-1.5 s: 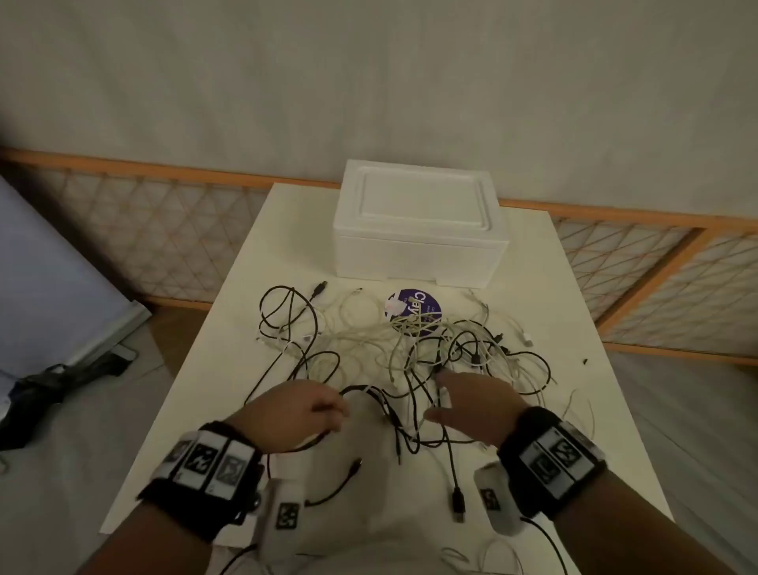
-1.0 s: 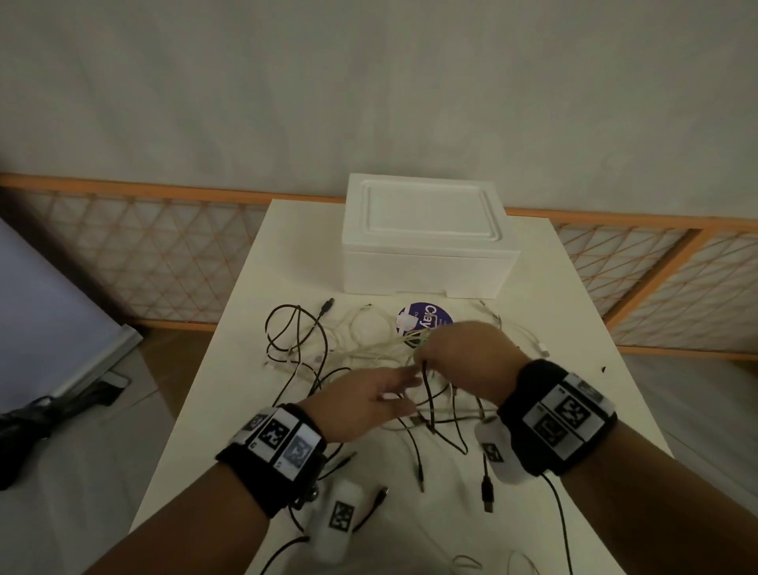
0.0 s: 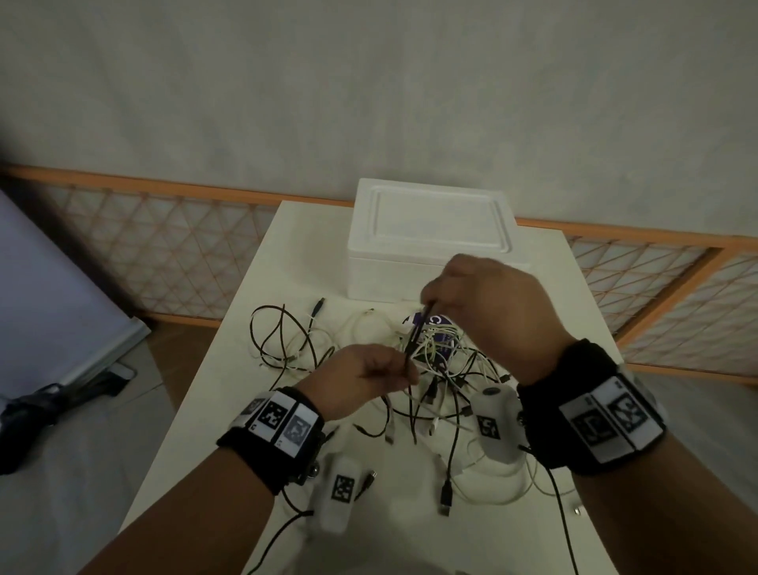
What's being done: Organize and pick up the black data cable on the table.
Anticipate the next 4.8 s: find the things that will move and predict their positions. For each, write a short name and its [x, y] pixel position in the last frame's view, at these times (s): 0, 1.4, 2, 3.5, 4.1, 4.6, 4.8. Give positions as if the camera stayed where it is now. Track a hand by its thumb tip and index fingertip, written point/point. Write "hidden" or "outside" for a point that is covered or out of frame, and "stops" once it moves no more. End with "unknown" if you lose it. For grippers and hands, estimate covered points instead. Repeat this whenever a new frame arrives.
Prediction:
thick black USB cable: [416, 334] [396, 351] [394, 347] [377, 342] [395, 321] [397, 349] [456, 300]
tangle of white and black cables: [436, 373] [411, 378] [404, 377] [379, 384] [381, 388] [390, 374] [387, 384]
left hand: [403, 379]/[416, 380] [364, 374]/[352, 387] [348, 376]/[344, 388] [337, 304]/[350, 316] [401, 329]/[409, 345] [293, 307]/[286, 318] [369, 326]/[376, 317]
right hand: [430, 309]/[424, 304] [443, 327]/[436, 332] [439, 330]/[435, 337] [401, 358]/[384, 347] [396, 342]/[403, 350] [453, 363]/[452, 371] [414, 360]/[398, 362]

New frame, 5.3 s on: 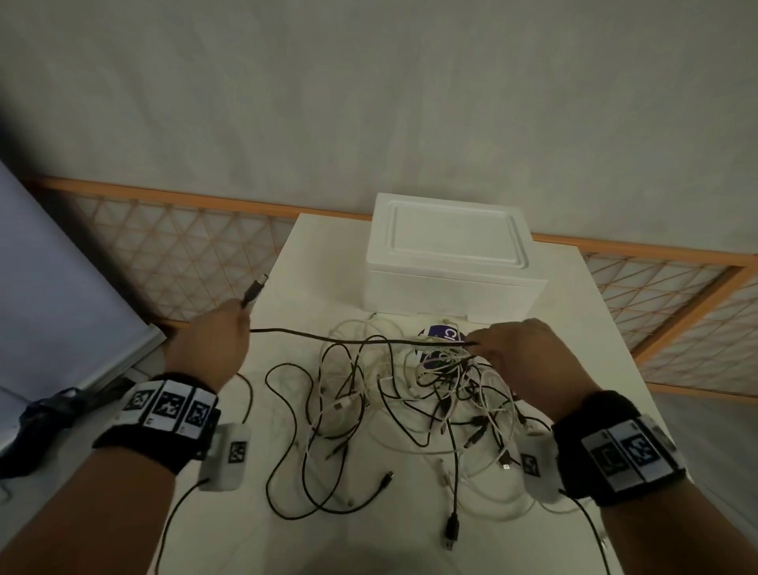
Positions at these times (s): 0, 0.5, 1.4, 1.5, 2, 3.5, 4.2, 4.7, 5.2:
thick black USB cable: [367, 341] [396, 321] [403, 273] [410, 267] [463, 184] [378, 289] [366, 319] [405, 337] [388, 367]
tangle of white and black cables: [403, 397] [403, 397] [412, 378] [421, 374] [398, 399] [392, 407] stops
left hand: [244, 304]/[237, 322] [398, 322]/[395, 329] [421, 313]/[429, 294] [430, 292]/[433, 295] [462, 193]/[461, 199] [400, 240]/[409, 236] [250, 252]/[259, 259] [382, 308]/[386, 312] [276, 330]/[265, 351]
right hand: [478, 351]/[473, 355] [392, 330]/[401, 347] [433, 261]/[429, 260] [439, 259]/[437, 255] [418, 327]/[418, 319] [366, 318]/[405, 243] [418, 336]/[404, 334] [438, 342]/[434, 351] [485, 376]/[514, 385]

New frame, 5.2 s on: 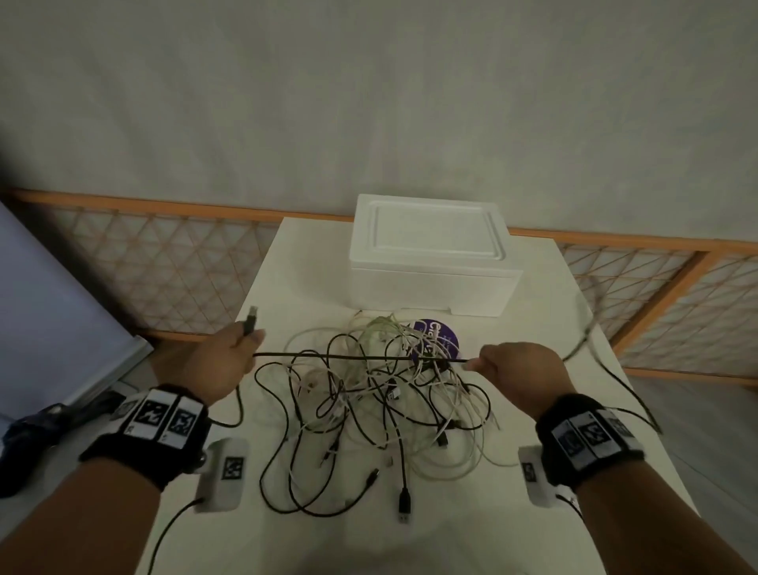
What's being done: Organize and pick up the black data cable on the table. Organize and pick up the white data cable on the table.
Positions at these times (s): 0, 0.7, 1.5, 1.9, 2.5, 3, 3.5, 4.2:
thick black USB cable: [373, 357] [434, 446] [355, 490] [404, 552] [423, 520] [413, 487] [382, 485] [388, 476]
thin black USB cable: [399, 439] [399, 439] [399, 439] [399, 440] [405, 373] [384, 403] [361, 398] [362, 332]
left hand: [263, 327]/[253, 347] [235, 402]/[228, 421] [239, 425]/[251, 444] [291, 441]/[293, 450] [342, 371]/[350, 376] [371, 326]/[393, 320] [355, 318]/[376, 304] [355, 318]/[357, 300]
right hand: [466, 361]/[494, 368] [573, 387]/[604, 397] [401, 516]/[420, 505] [408, 480]/[395, 489] [414, 372]/[428, 380] [381, 335]/[383, 334] [350, 340]/[348, 338] [368, 298]/[358, 295]

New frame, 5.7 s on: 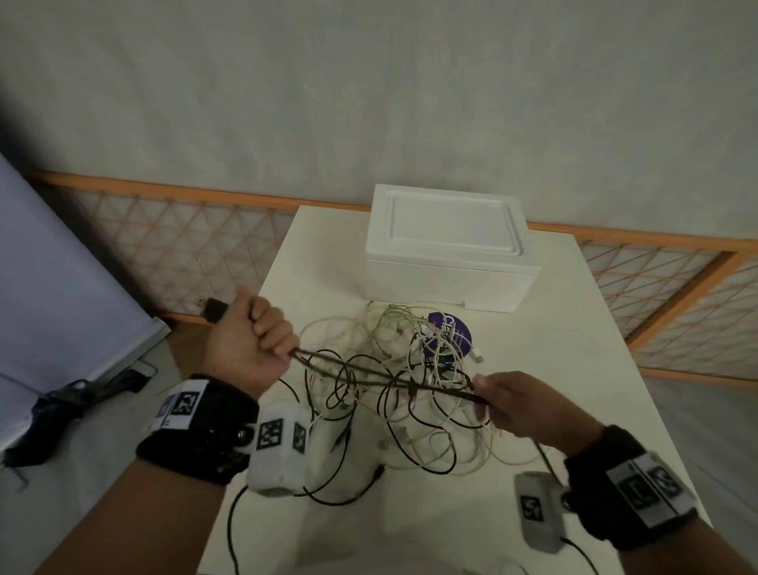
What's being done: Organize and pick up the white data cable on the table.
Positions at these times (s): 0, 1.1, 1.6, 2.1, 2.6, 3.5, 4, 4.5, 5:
thick black USB cable: [385, 378] [392, 439] [408, 435] [409, 443] [419, 441] [421, 429] [415, 452] [411, 438] [403, 445]
thin black USB cable: [385, 382] [364, 440] [376, 416] [385, 419] [401, 410] [428, 424] [376, 408] [402, 408] [386, 432]
white data cable: hidden hidden hidden [422, 325] [417, 289] [403, 322] [408, 319] [422, 335] [378, 311]
tangle of white and black cables: [397, 379] [411, 315] [422, 313] [425, 325] [425, 325] [425, 325] [429, 369] [432, 379] [419, 372]
left hand: [244, 283]/[260, 315] [325, 345]/[342, 354] [349, 328]/[360, 342] [357, 319]/[373, 344] [401, 311]/[417, 320] [407, 303]/[429, 303] [384, 302]/[381, 313] [405, 292]/[414, 289] [340, 267]/[349, 267]
right hand: [466, 376]/[478, 417] [429, 329]/[410, 320] [415, 340]/[420, 339] [418, 362]/[406, 348] [423, 314]/[420, 302] [410, 319]/[400, 320] [456, 337]/[446, 343] [402, 329]/[405, 328] [454, 346]/[448, 344]

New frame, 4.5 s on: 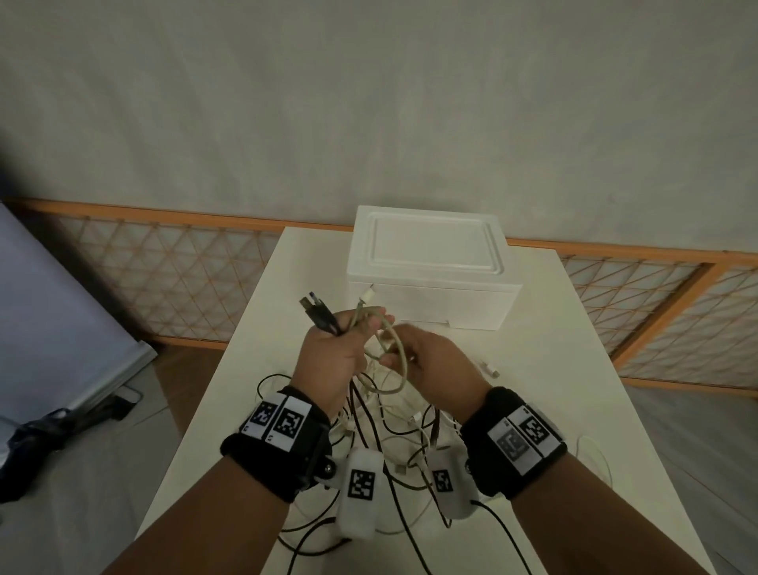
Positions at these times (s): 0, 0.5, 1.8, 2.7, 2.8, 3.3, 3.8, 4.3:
thick black USB cable: [385, 471] [378, 478] [381, 505] [387, 499] [388, 499] [395, 482] [379, 485] [375, 490]
thin black USB cable: [375, 439] [360, 464] [341, 439] [353, 422] [355, 422] [362, 414] [339, 408] [336, 418]
white data cable: [397, 362] [355, 337] [393, 362] [374, 341] [381, 341] [416, 319] [414, 324] [382, 336]
tangle of white and black cables: [403, 409] [395, 399] [374, 405] [396, 393] [398, 391] [396, 373] [398, 379] [382, 412]
left hand: [378, 318]/[387, 315] [314, 295]/[322, 295] [373, 346]/[374, 331] [388, 332]/[385, 311] [403, 340]/[398, 320] [407, 315]/[409, 313] [373, 340]/[377, 330] [355, 326]/[357, 335]
right hand: [378, 355]/[381, 353] [434, 368]/[428, 367] [380, 329]/[374, 324] [419, 324]/[409, 334] [412, 315]/[403, 323] [401, 293]/[397, 282] [466, 305]/[457, 307] [473, 317]/[469, 287]

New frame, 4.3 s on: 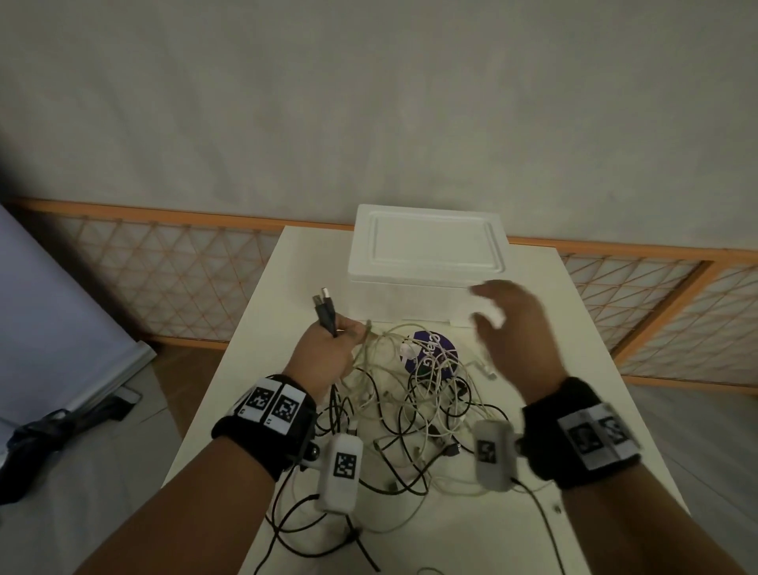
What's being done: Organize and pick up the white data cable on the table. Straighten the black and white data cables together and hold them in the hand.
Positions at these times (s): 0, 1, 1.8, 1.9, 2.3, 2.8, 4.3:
thick black USB cable: [379, 490] [381, 431] [374, 498] [363, 486] [328, 507] [337, 505] [359, 413]
thin black USB cable: [339, 417] [379, 413] [320, 440] [304, 426] [302, 447] [299, 432] [359, 413]
white data cable: [385, 336] [365, 334] [385, 340] [375, 331] [373, 345] [389, 342] [366, 417]
left hand: [357, 325]/[359, 334] [345, 303]/[355, 313] [370, 340]/[370, 353] [330, 328]/[327, 333] [298, 332]/[292, 320] [336, 337]/[305, 361] [203, 318]/[220, 365]
right hand: [476, 315]/[472, 286] [367, 339]/[367, 346] [391, 343]/[388, 343] [419, 331]/[414, 328] [442, 336]/[444, 339] [461, 340]/[460, 347] [428, 441]/[435, 446]

